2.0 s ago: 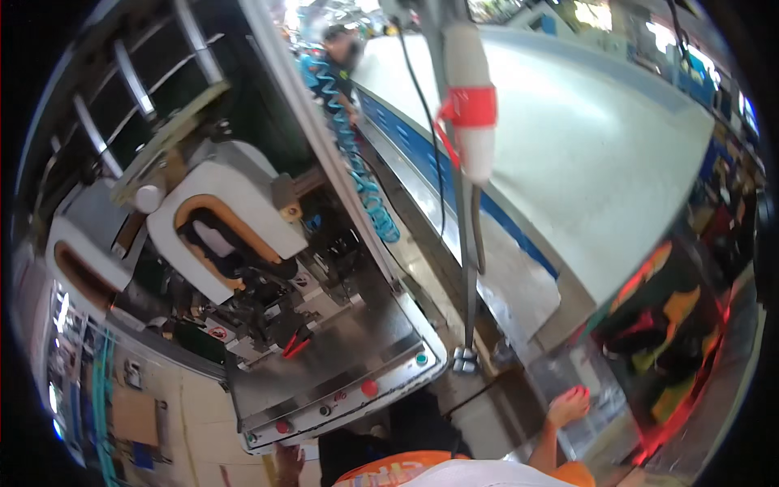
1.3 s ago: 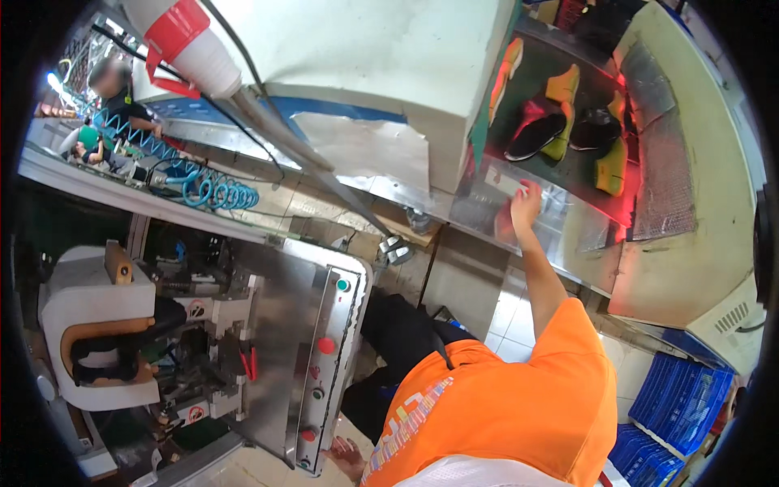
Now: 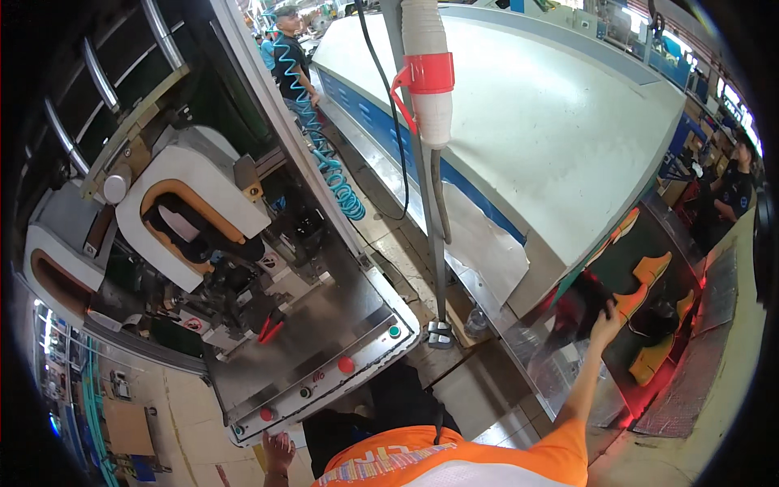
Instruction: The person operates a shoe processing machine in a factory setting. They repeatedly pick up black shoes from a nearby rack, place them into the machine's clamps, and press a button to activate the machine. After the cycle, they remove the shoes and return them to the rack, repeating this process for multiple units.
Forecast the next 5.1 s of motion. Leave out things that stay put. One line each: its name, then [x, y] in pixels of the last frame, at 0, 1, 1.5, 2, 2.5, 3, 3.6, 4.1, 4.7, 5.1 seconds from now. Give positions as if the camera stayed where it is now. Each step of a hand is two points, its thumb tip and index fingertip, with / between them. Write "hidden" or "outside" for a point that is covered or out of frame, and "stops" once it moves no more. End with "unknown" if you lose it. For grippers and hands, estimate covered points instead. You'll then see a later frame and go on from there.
black leather boot upper: [192, 234] [192, 234] [192, 234] [192, 234] [200, 246] [209, 261] [387, 353] [510, 411] [611, 255] [611, 255]
black leather boot upper: [584, 304] [558, 336] [417, 357] [296, 350] stops
left hand: [262, 432]/[273, 434] [261, 428]/[274, 432] [263, 429]/[277, 430] [306, 435]/[314, 431] [276, 389]/[278, 378] [304, 357]/[210, 344] [392, 395]/[381, 356] [471, 387]/[477, 389] [376, 391]/[382, 381] [341, 413]/[348, 405]
right hand: [604, 311]/[609, 300] [574, 338]/[575, 339] [428, 369]/[427, 362] [344, 340]/[340, 331] [203, 277]/[175, 264] [218, 296]/[183, 291] [383, 409]/[419, 338] [524, 405]/[529, 394] [584, 297]/[586, 289] [417, 366]/[410, 360]

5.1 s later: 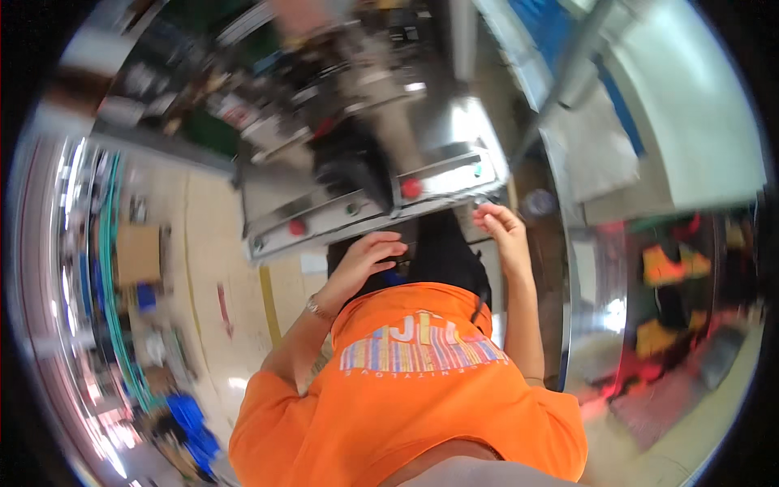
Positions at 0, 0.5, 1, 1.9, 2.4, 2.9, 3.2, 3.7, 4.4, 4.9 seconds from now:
black leather boot upper: [355, 162] [350, 163] [175, 188] [147, 109] [162, 89] [120, 145] [130, 132] [142, 117] [145, 93] [127, 111]
left hand: [388, 246]/[396, 238] [329, 258]/[334, 248] [163, 184]/[167, 172] [141, 109]/[148, 97] [150, 89]/[153, 82] [124, 141]/[101, 133] [130, 151]/[120, 139] [155, 161]/[141, 136] [182, 158]/[158, 127] [183, 167]/[157, 135]
right hand: [487, 217]/[480, 208] [347, 144]/[349, 139] [191, 130]/[189, 128] [171, 49]/[168, 52] [187, 30]/[186, 29] [227, 116]/[226, 124] [237, 108]/[232, 113] [245, 94]/[242, 101] [265, 82]/[261, 86] [247, 91]/[247, 99]

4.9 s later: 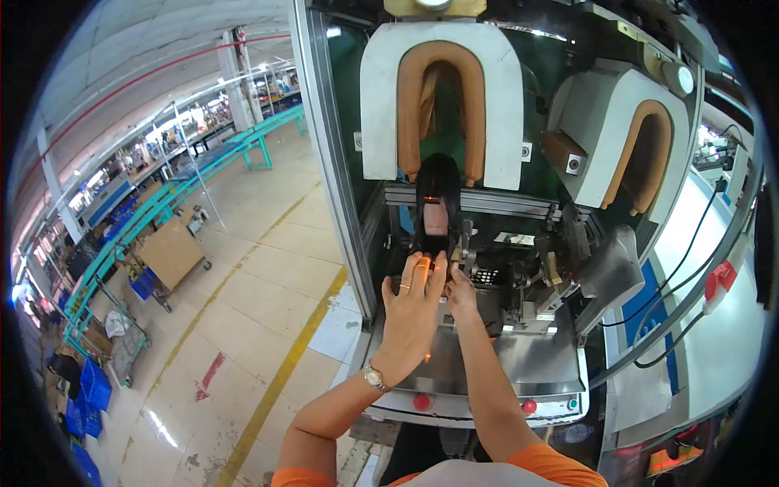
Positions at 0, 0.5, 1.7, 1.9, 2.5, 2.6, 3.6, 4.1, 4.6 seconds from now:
black leather boot upper: [437, 207] [436, 224] stops
left hand: [426, 300]/[438, 257] [371, 344]/[361, 323] [330, 368]/[322, 369] [328, 369]/[318, 368] [331, 371]/[323, 371] [332, 371]/[324, 371] [329, 369]/[322, 368] [329, 375]/[325, 376] [329, 374]/[324, 376]
right hand: [451, 260]/[446, 266] [555, 340]/[552, 339] [582, 387]/[578, 388] stops

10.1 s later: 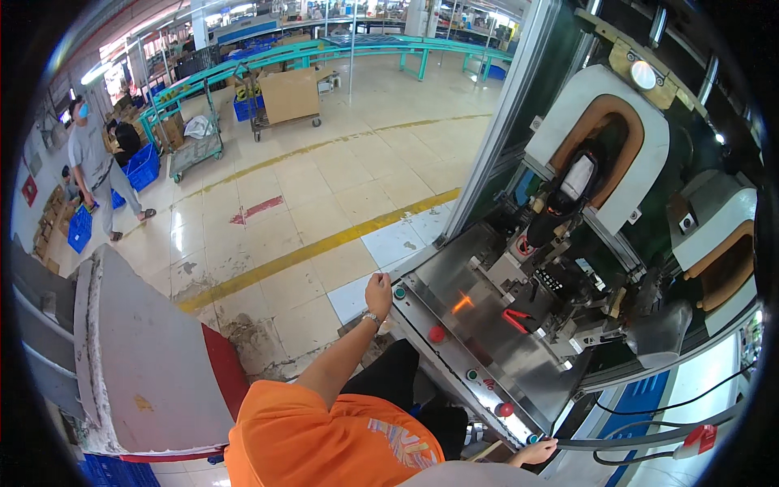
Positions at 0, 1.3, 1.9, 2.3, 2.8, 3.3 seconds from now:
black leather boot upper: [568, 189] [568, 189] [566, 182] [543, 344] outside outside
left hand: [386, 274]/[385, 279] [464, 199]/[465, 189] [590, 137]/[592, 128] [643, 350]/[651, 346] outside/[605, 486] [540, 411]/[538, 409]
right hand: [558, 440]/[549, 440] [553, 438]/[544, 438] [554, 436]/[551, 436] [507, 409]/[575, 381] outside outside

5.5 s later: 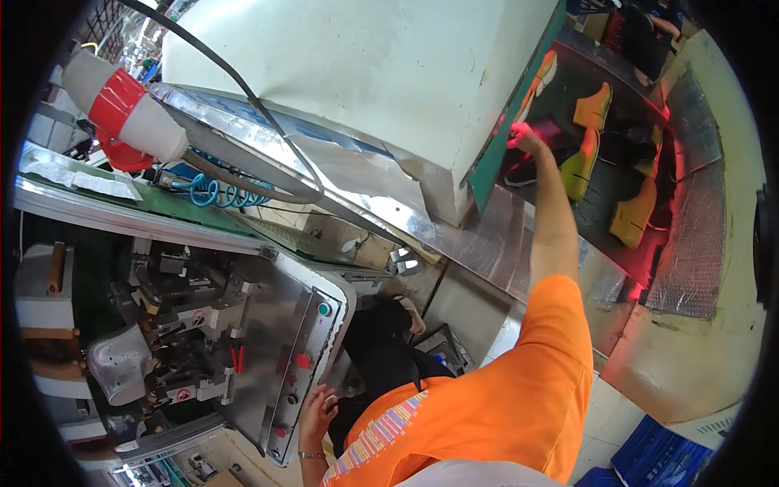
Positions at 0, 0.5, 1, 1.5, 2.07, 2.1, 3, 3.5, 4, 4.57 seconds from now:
black leather boot upper: [521, 172] [533, 145] [425, 392] [196, 485] [129, 346] [131, 346] [116, 375] [126, 356] [127, 352] [128, 343]
left hand: [322, 394]/[324, 388] [325, 387]/[328, 379] [358, 339]/[372, 315] [191, 409]/[188, 394] [112, 348]/[111, 340] [115, 347]/[115, 339] [171, 407]/[148, 395] [197, 391]/[167, 379] [197, 391]/[169, 379] [256, 413]/[225, 401]
right hand: [506, 142]/[500, 133] [553, 133]/[560, 133] [564, 279]/[552, 221] [221, 361]/[225, 345] [113, 287]/[110, 286] [116, 288]/[114, 288] [203, 323]/[194, 324] [200, 304]/[190, 310] [200, 309]/[193, 311] [270, 269]/[268, 247]

